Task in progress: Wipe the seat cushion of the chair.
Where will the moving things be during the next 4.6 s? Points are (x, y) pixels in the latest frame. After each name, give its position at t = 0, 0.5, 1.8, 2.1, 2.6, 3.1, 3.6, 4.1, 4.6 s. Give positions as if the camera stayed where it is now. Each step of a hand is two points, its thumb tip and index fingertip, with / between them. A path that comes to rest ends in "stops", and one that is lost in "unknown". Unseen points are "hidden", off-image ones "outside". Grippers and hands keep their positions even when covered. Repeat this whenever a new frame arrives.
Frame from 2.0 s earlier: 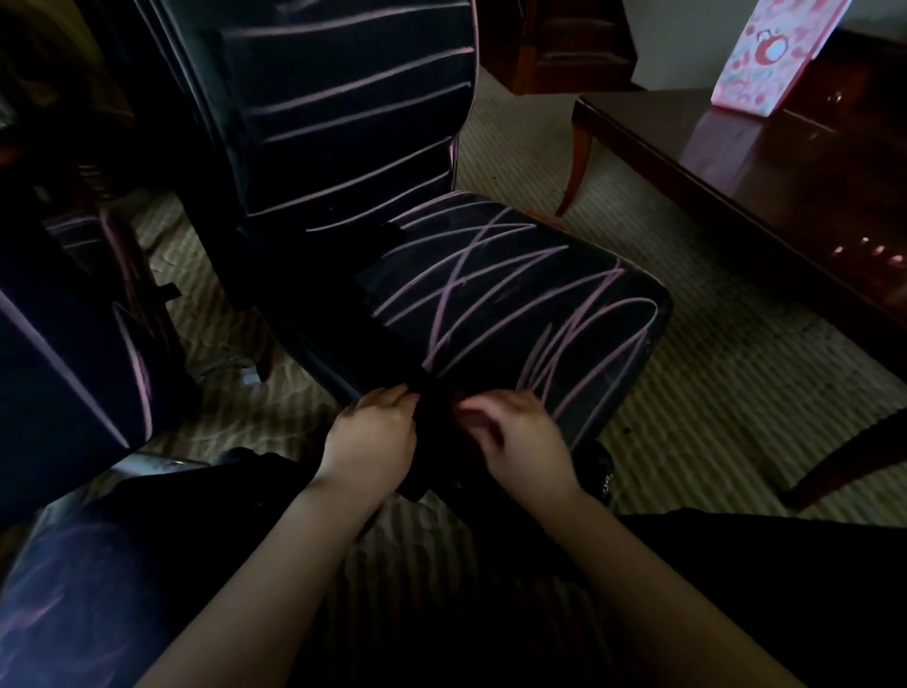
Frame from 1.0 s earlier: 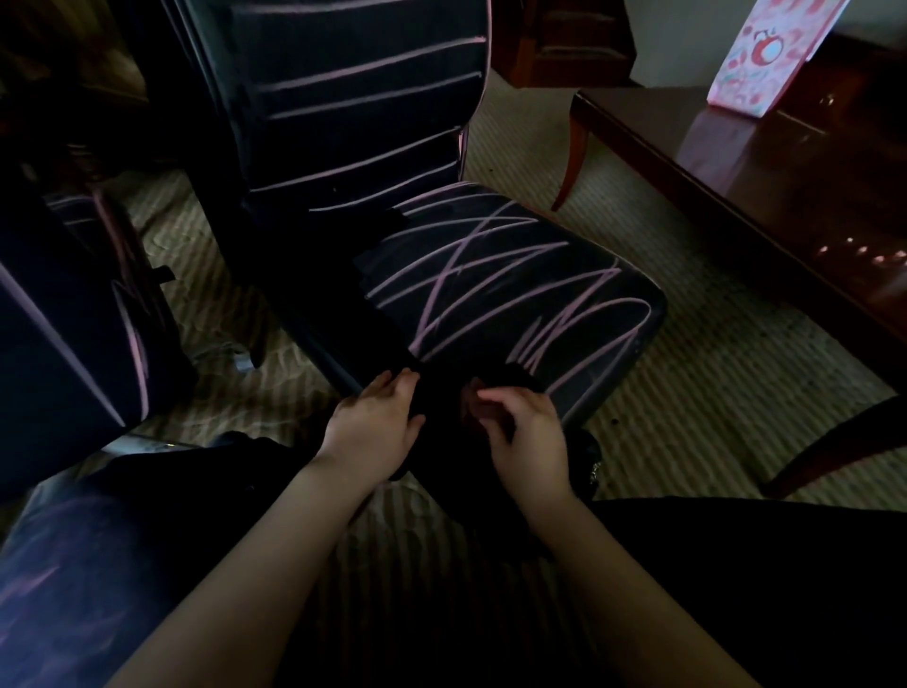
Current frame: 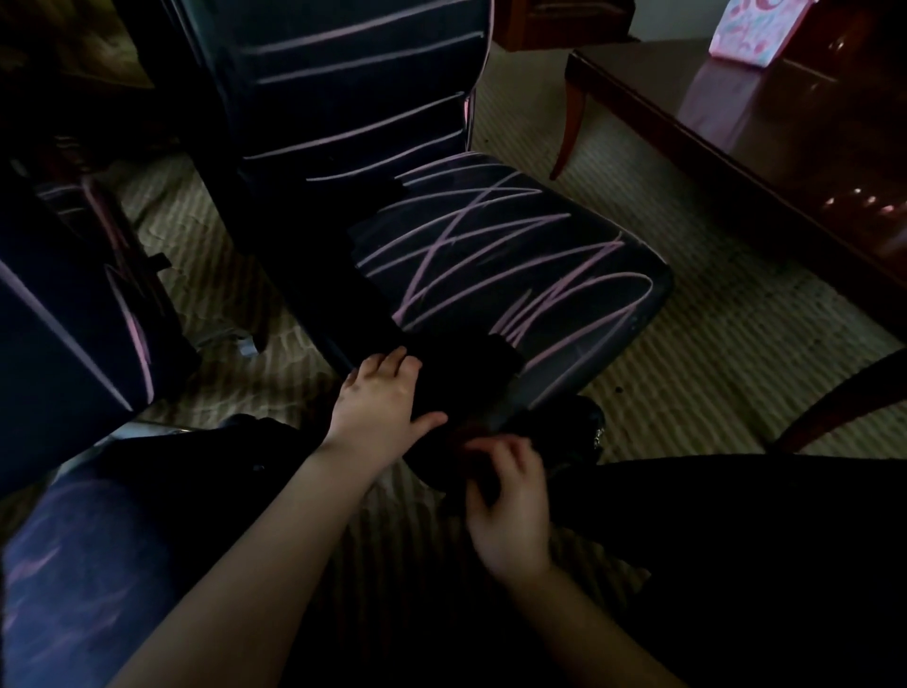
dark wiping cloth: (479, 464) (454, 431) (435, 349) (495, 339) (465, 407) (478, 414) (485, 409) (507, 405) (516, 405)
left hand: (446, 411)/(417, 352) (420, 407)/(402, 338) (399, 396)/(379, 333) (385, 394)/(364, 330) (403, 396)/(395, 337) (410, 439)/(412, 343) (381, 415)/(394, 336) (451, 408)/(465, 342) (440, 397)/(452, 338)
right hand: (473, 488)/(465, 447) (453, 451)/(444, 408) (437, 354)/(430, 331) (503, 335)/(496, 314) (470, 428)/(461, 389) (477, 432)/(476, 399) (487, 425)/(486, 393) (507, 421)/(504, 388) (518, 422)/(513, 389)

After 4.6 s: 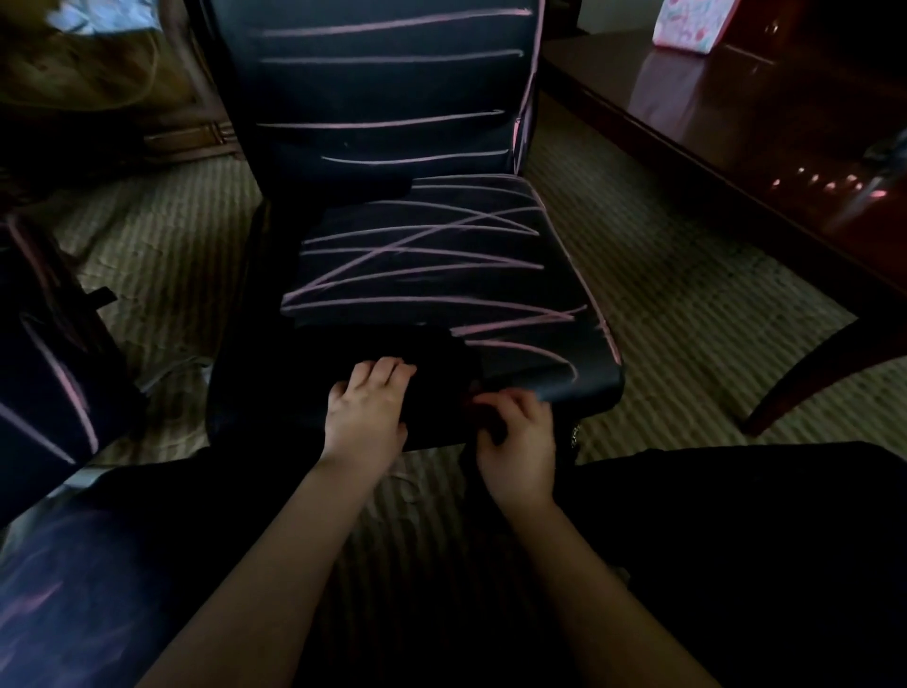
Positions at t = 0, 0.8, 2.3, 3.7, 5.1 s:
dark wiping cloth: (483, 417) (505, 425) (515, 354) (530, 468) (523, 452)
left hand: (405, 416)/(411, 355) (401, 424)/(399, 354) (382, 413)/(339, 339) (443, 458)/(456, 399) (451, 447)/(436, 407)
right hand: (487, 434)/(478, 401) (507, 447)/(504, 410) (523, 355)/(516, 330) (519, 481)/(524, 448) (522, 459)/(512, 429)

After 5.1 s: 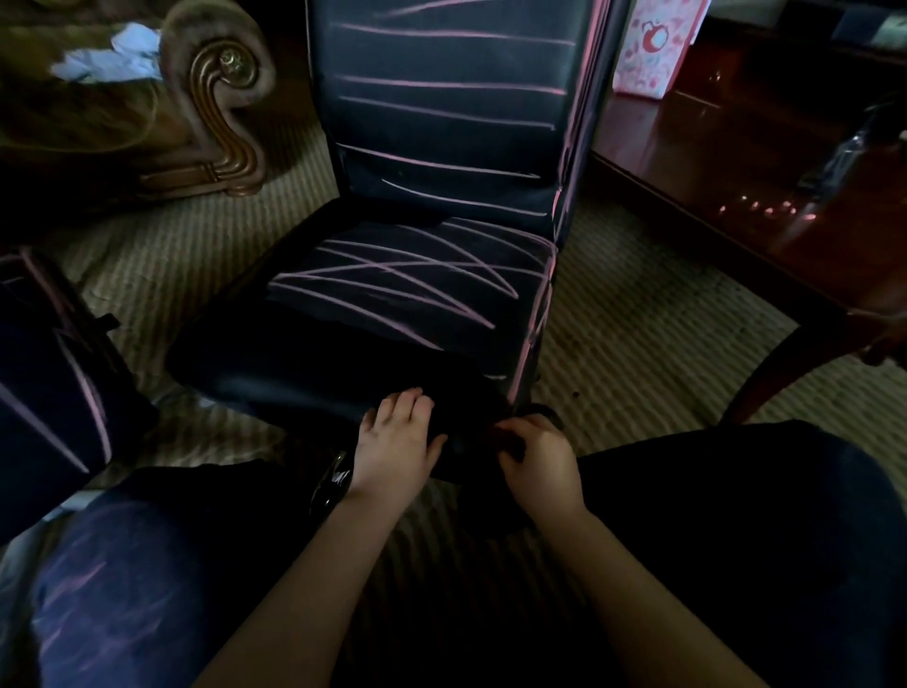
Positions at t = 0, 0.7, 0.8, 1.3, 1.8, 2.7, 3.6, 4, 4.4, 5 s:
dark wiping cloth: (506, 445) (481, 397) (466, 388) (470, 399) (483, 392) (486, 383) (458, 388) (415, 367) (414, 360) (386, 397)
left hand: (441, 444)/(427, 409) (423, 445)/(406, 382) (419, 447)/(403, 380) (393, 452)/(381, 380) (393, 440)/(398, 385) (395, 435)/(379, 378) (386, 429)/(375, 369) (349, 431)/(312, 386) (320, 433)/(297, 386) (316, 441)/(298, 387)
right hand: (505, 452)/(496, 425) (489, 394)/(482, 377) (474, 381)/(467, 368) (473, 400)/(470, 377) (486, 395)/(488, 373) (494, 385)/(491, 362) (462, 391)/(458, 368) (414, 376)/(417, 350) (412, 359)/(409, 345) (392, 406)/(384, 379)

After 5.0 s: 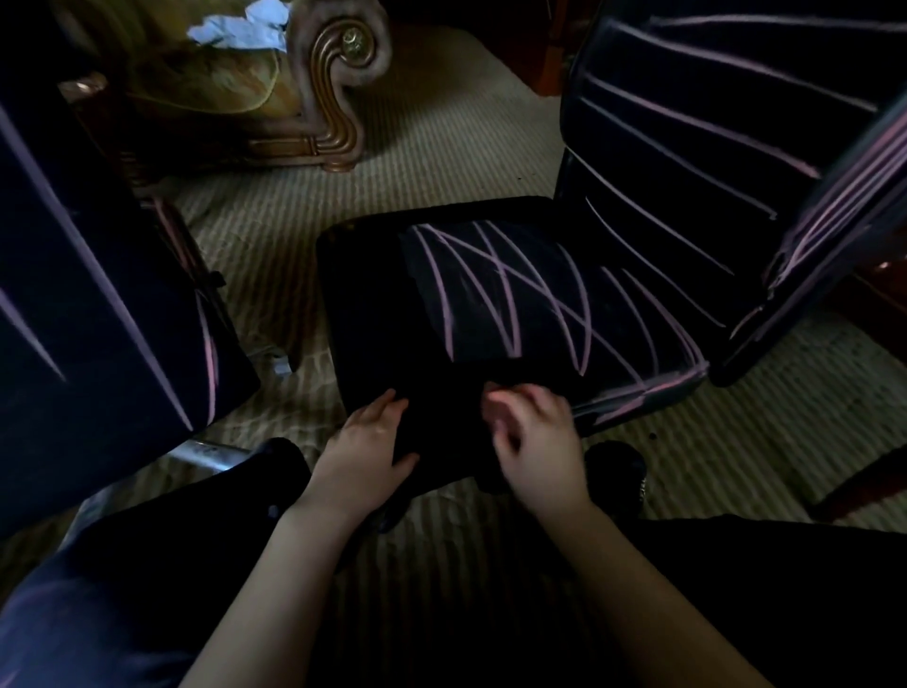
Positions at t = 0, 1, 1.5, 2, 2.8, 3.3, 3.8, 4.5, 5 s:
dark wiping cloth: (497, 417) (536, 466) (516, 440) (514, 434) (564, 442) (542, 435) (545, 400) (607, 375) (558, 398)
left hand: (420, 450)/(407, 388) (406, 445)/(398, 383) (394, 442)/(393, 382) (434, 445)/(447, 392) (512, 438)/(518, 396) (496, 450)/(509, 408) (509, 436)/(513, 391) (497, 419)/(499, 376) (500, 423)/(500, 387)
right hand: (502, 428)/(498, 398) (527, 471)/(536, 455) (510, 442)/(514, 419) (513, 445)/(509, 420) (559, 444)/(557, 420) (543, 440)/(536, 419) (550, 413)/(540, 398) (614, 373)/(613, 359) (555, 413)/(558, 394)

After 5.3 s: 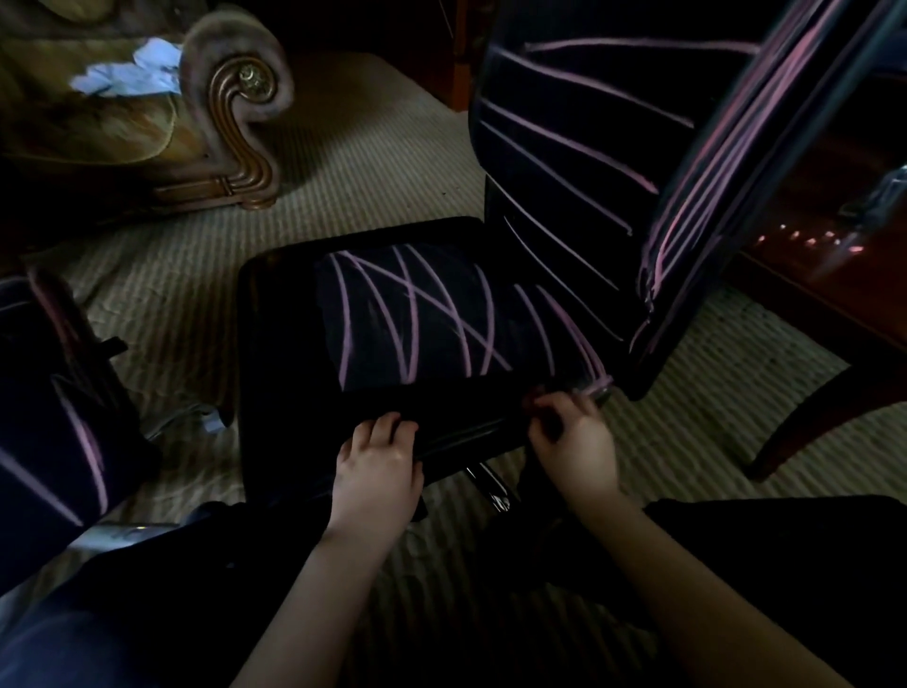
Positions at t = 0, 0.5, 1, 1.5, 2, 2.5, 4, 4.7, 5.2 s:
dark wiping cloth: (541, 418) (545, 423) (537, 425) (550, 423) (599, 394) (559, 376) (537, 346) (516, 331) (539, 333)
left hand: (419, 465)/(413, 422) (460, 493)/(464, 441) (468, 469)/(468, 413) (447, 459)/(442, 406) (436, 456)/(426, 406) (416, 457)/(404, 416) (435, 441)/(423, 380) (447, 436)/(438, 377) (452, 434)/(438, 374)
right hand: (533, 429)/(537, 406) (538, 431)/(536, 409) (526, 431)/(527, 413) (545, 425)/(541, 405) (598, 389)/(598, 372) (565, 385)/(554, 359) (553, 353)/(547, 324) (533, 348)/(514, 327) (551, 344)/(539, 328)

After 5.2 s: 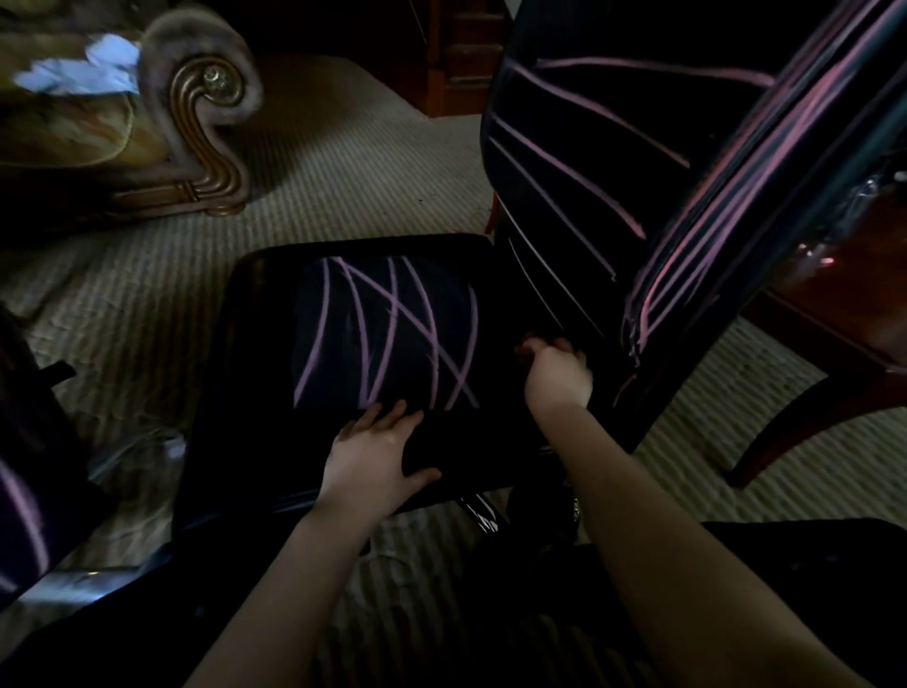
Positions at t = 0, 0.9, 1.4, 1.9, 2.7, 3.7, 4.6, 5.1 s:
dark wiping cloth: (529, 353) (526, 387) (489, 383) (528, 335) (468, 372) (458, 373) (478, 369) (461, 373)
left hand: (442, 467)/(424, 401) (387, 465)/(369, 408) (390, 465)/(372, 411) (396, 462)/(380, 410) (259, 468)/(246, 412) (275, 472)/(273, 425) (316, 477)/(301, 410) (336, 483)/(323, 419)
right hand: (542, 365)/(528, 347) (540, 411)/(523, 379) (507, 411)/(487, 376) (539, 355)/(526, 327) (488, 398)/(456, 372) (476, 400)/(447, 368) (491, 379)/(476, 357) (478, 384)/(455, 368)

